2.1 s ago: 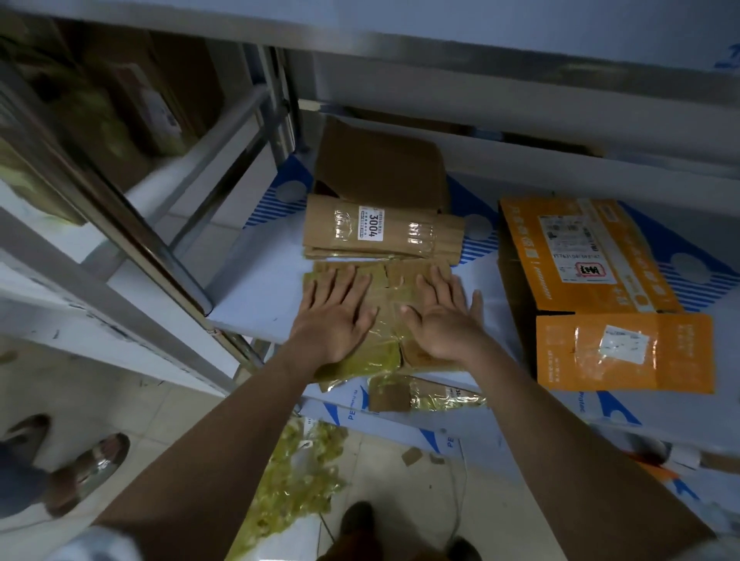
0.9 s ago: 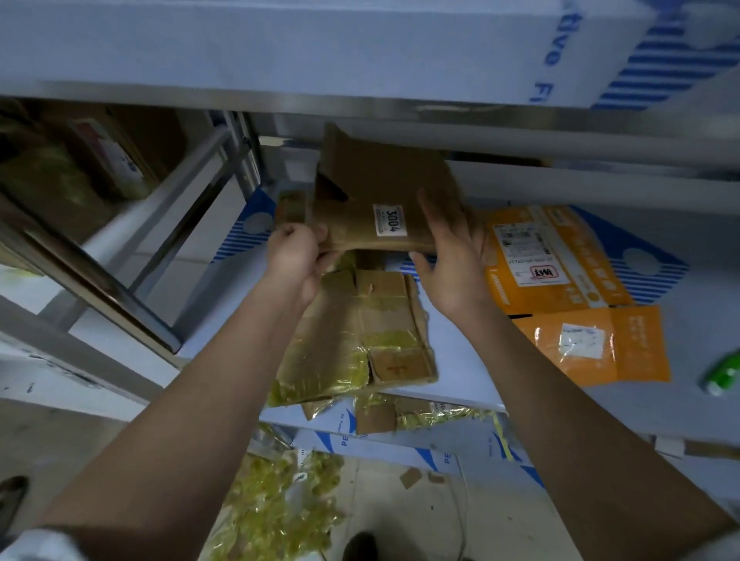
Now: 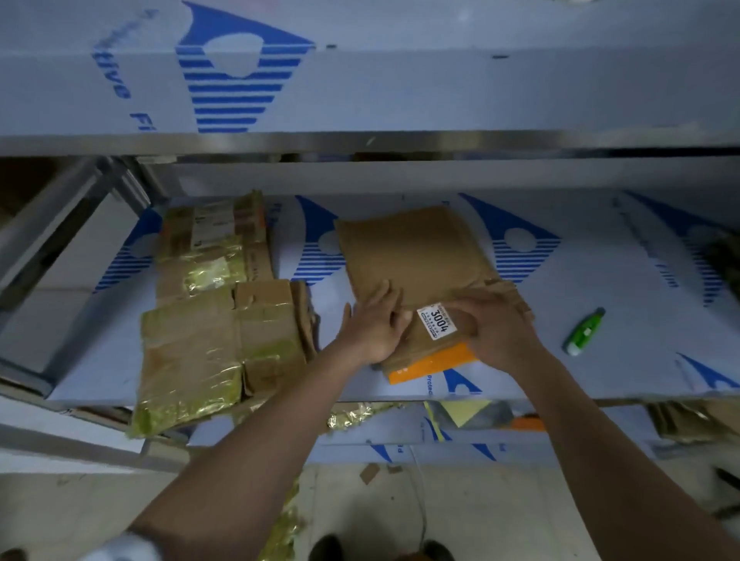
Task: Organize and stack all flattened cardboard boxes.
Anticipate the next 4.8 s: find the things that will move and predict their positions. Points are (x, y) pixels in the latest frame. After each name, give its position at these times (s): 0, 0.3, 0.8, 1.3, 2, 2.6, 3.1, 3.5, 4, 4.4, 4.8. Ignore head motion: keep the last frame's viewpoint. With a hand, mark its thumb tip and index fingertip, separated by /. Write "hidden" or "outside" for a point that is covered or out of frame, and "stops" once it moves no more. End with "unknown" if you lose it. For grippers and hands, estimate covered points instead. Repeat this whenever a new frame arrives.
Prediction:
flattened brown box with 3004 label: (425, 283) (427, 280) (432, 277) (449, 256) stops
bundle of flattened yellow-taped cardboard: (225, 353) (225, 353) (225, 353) (225, 353) (225, 353) (225, 353) (225, 353) (228, 366) (247, 405) (218, 379) (197, 276)
flattened box with shipping label and red tape: (214, 243) (214, 243) (214, 243) (214, 243) (231, 245) (188, 243) (198, 248) (242, 230) (242, 358) (217, 313) (217, 324)
left hand: (407, 308)/(399, 281) (407, 329)/(400, 281) (408, 327)/(382, 268) (196, 270)/(194, 254) (186, 280)/(176, 297) (127, 260)/(132, 262) (159, 284)/(171, 290) (200, 380)/(189, 331) (178, 355)/(183, 354) (147, 339)/(138, 309) (152, 362)/(142, 338)
right hand: (471, 333)/(439, 302) (421, 307)/(445, 266) (421, 299)/(452, 265) (328, 265)/(324, 224) (241, 323)/(254, 281) (234, 259)/(276, 253) (226, 271)/(264, 254) (272, 273)/(283, 255) (293, 329)/(308, 295) (248, 303)/(269, 275) (245, 334)/(255, 300)

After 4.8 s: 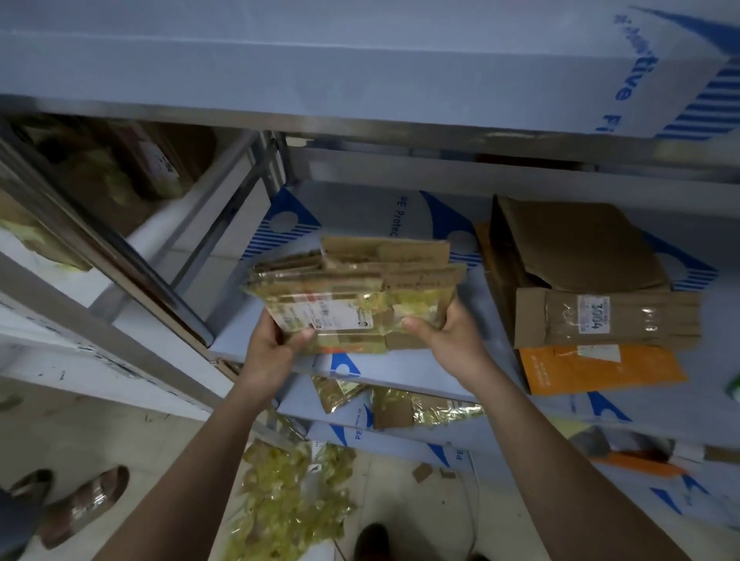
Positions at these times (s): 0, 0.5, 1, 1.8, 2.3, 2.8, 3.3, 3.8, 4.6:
bundle of flattened yellow-taped cardboard: (364, 260) (621, 254) hidden hidden hidden hidden hidden outside outside
flattened box with shipping label and red tape: (356, 307) (541, 324) outside outside outside outside outside outside hidden
left hand: (308, 333)/(302, 310) (479, 343)/(477, 308) outside outside outside outside outside outside outside
right hand: (402, 323)/(415, 291) (640, 380)/(671, 353) outside outside outside outside outside outside outside

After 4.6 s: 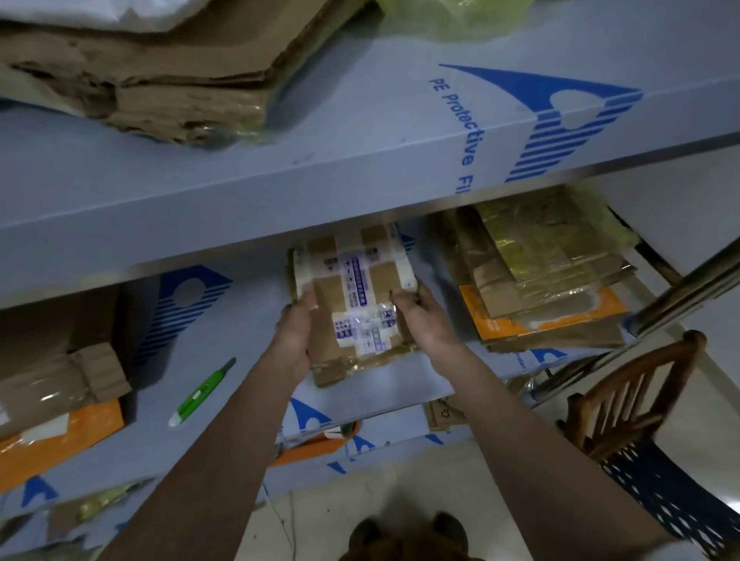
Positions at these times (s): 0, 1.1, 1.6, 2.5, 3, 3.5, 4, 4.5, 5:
bundle of flattened yellow-taped cardboard: (353, 370) (362, 347) stops
flattened box with blue-and-white printed tape: (356, 295) (367, 324) stops
flattened box covered in yellow tape: (549, 231) (549, 231) (549, 231) (568, 256) (455, 230) (349, 270) (359, 268) stops
large flattened brown box with taped flap: (543, 281) (543, 281) (543, 281) (543, 281) (543, 281) (543, 281) (543, 281) (543, 281) (543, 220)
left hand: (318, 277)/(320, 302) (344, 289)/(325, 267) (340, 278)/(328, 256) (508, 256)/(500, 264) (409, 241)/(383, 218) (314, 307)/(292, 270) (340, 288)/(317, 254) (337, 284)/(313, 244) (450, 252)/(450, 230)
right hand: (396, 290)/(400, 276) (369, 278)/(367, 258) (391, 291)/(377, 265) (626, 221)/(623, 219) (483, 237)/(462, 211) (382, 283)/(376, 267) (364, 272)/(365, 244) (429, 292)/(432, 219) (562, 271)/(543, 227)

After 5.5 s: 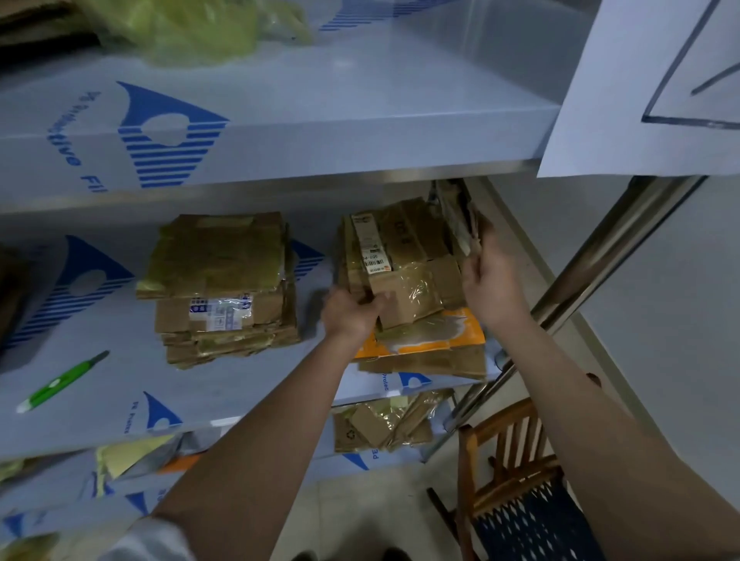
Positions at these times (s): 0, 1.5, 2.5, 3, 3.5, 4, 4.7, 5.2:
large flattened brown box with taped flap: (459, 220) (431, 264) (431, 264) (431, 264) (429, 273) (452, 228) (417, 233) (447, 225)
flattened brown box with narrow white label: (402, 260) (146, 248) (191, 267) (206, 261) stops
left hand: (390, 289)/(370, 292) (165, 237)/(162, 240) (225, 292)/(210, 252) (227, 290)/(202, 250) (267, 257)/(274, 238) (368, 346)/(353, 315) (353, 310)/(330, 292) (356, 296)/(363, 299)
right hand: (473, 256)/(473, 220) (232, 238)/(265, 206) (244, 296)/(263, 252) (244, 292)/(251, 246) (424, 342)/(412, 287) (476, 279)/(464, 239) (437, 280)/(412, 242) (471, 272)/(457, 224)

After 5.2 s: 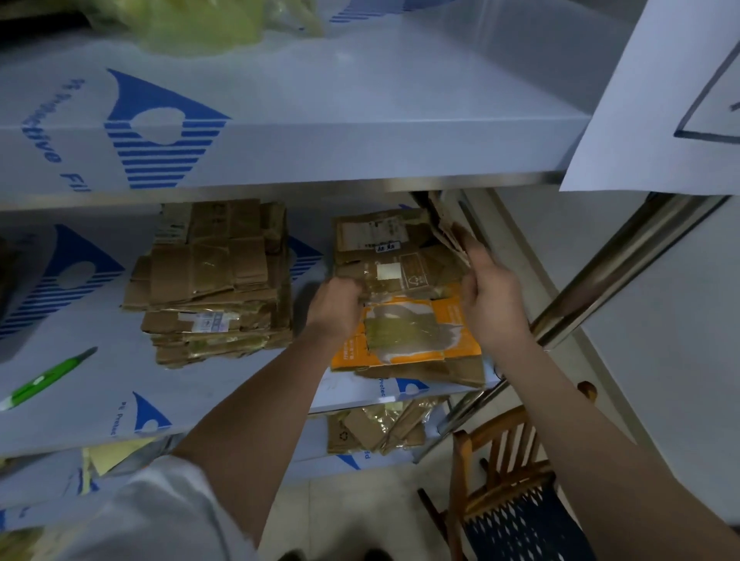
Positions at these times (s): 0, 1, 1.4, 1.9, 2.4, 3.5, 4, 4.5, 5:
bundle of flattened yellow-taped cardboard: (220, 353) (220, 353) (220, 353) (220, 353) (220, 353) (220, 353) (209, 377) (215, 387) (215, 387)
flattened box with blue-and-white printed tape: (210, 322) (210, 322) (210, 322) (210, 322) (210, 322) (210, 322) (202, 363) (199, 368) (199, 368)
large flattened brown box with taped flap: (451, 229) (434, 254) (458, 253) (429, 288) (440, 285) stops
flattened brown box with narrow white label: (208, 254) (208, 254) (208, 254) (208, 254) (208, 254) (208, 254) (177, 343) (201, 336) (201, 336)
flattened box with white label and pale yellow sticker: (387, 254) (368, 259) (362, 235) (267, 226) (226, 274) (218, 257) (203, 280) (201, 287) (202, 271)
left hand: (355, 298)/(362, 301) (362, 289)/(348, 288) (323, 256)/(317, 233) (207, 247)/(189, 226) (100, 252)/(117, 242) (192, 260)/(179, 239) (188, 294)/(164, 270) (195, 292)/(166, 263) (209, 299)/(200, 266)
right hand: (474, 279)/(463, 230) (439, 315)/(426, 272) (462, 319)/(453, 267) (404, 352)/(403, 317) (292, 255)/(342, 208) (235, 260)/(247, 246) (225, 291)/(240, 265) (226, 288)/(243, 269) (230, 295)/(245, 265)

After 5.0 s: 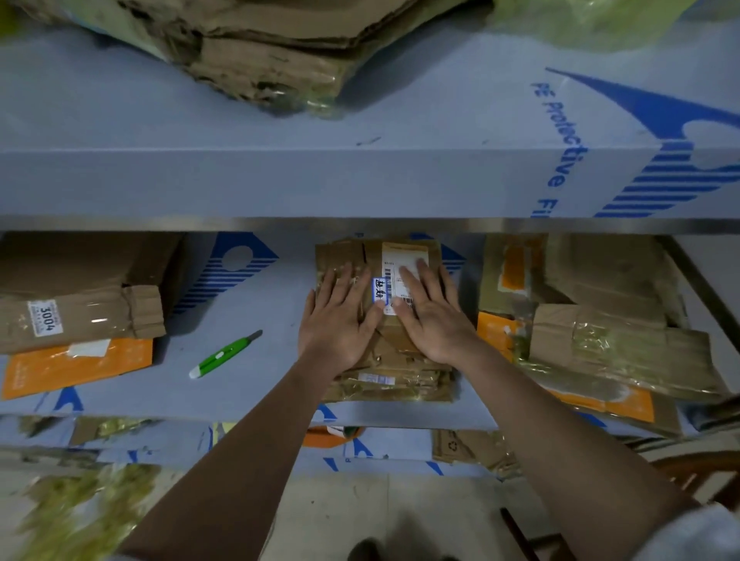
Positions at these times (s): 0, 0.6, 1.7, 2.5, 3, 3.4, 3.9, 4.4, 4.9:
large flattened brown box with taped flap: (615, 315) (602, 305) (591, 305) (627, 250) (576, 300) (620, 267) (648, 260) (560, 283) (602, 286)
flattened orange box with torn patches: (509, 312) (509, 312) (509, 312) (509, 312) (545, 366) (622, 283) (637, 278) (505, 322) (563, 316)
flattened brown box with clear tape: hidden hidden hidden (651, 423) (617, 398) (593, 380) (577, 400) (554, 402) (566, 380)
flattened yellow-taped box with brown flap: hidden hidden hidden hidden hidden (636, 324) (636, 324) (520, 304) (576, 296)
left hand: (377, 300)/(364, 265) (371, 260)/(375, 250) (468, 281)/(465, 258) (543, 405)/(533, 363) (532, 368)/(541, 350) (549, 376)/(513, 365) (505, 396)/(509, 388) (511, 408)/(511, 375) (493, 374)/(496, 353)
right hand: (395, 298)/(404, 266) (575, 381)/(587, 305) (623, 386)/(593, 332) (700, 320)/(689, 253) (588, 408)/(597, 334) (657, 339)/(664, 280) (683, 332)/(696, 262) (542, 368)/(555, 304) (640, 378)/(612, 313)

